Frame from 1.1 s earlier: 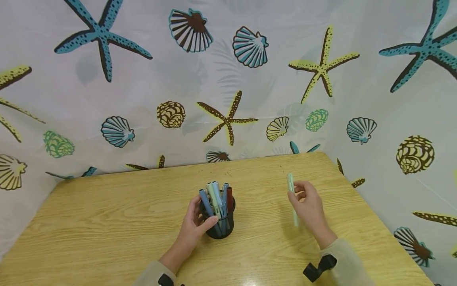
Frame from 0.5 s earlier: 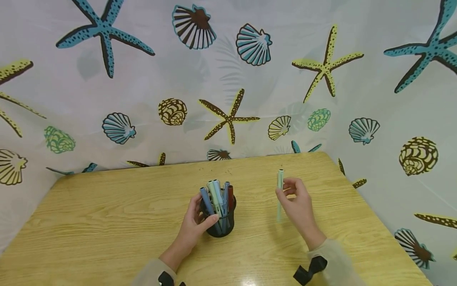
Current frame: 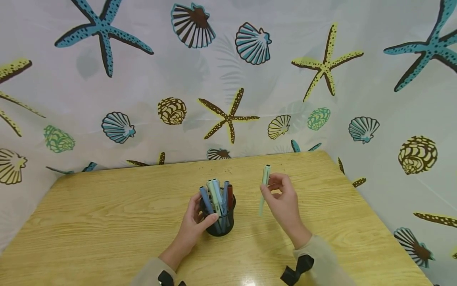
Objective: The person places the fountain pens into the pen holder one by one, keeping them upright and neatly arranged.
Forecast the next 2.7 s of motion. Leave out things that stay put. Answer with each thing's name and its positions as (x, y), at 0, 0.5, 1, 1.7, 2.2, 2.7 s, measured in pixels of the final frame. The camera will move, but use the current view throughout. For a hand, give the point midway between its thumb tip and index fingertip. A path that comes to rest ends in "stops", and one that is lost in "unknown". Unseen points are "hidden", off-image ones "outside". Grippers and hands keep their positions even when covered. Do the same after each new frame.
light green fountain pen: (264, 189) (252, 184) (241, 184) (232, 192) (232, 197) (228, 204)
right hand: (249, 177) (239, 174) (230, 173) (221, 180) (221, 184) (223, 184)

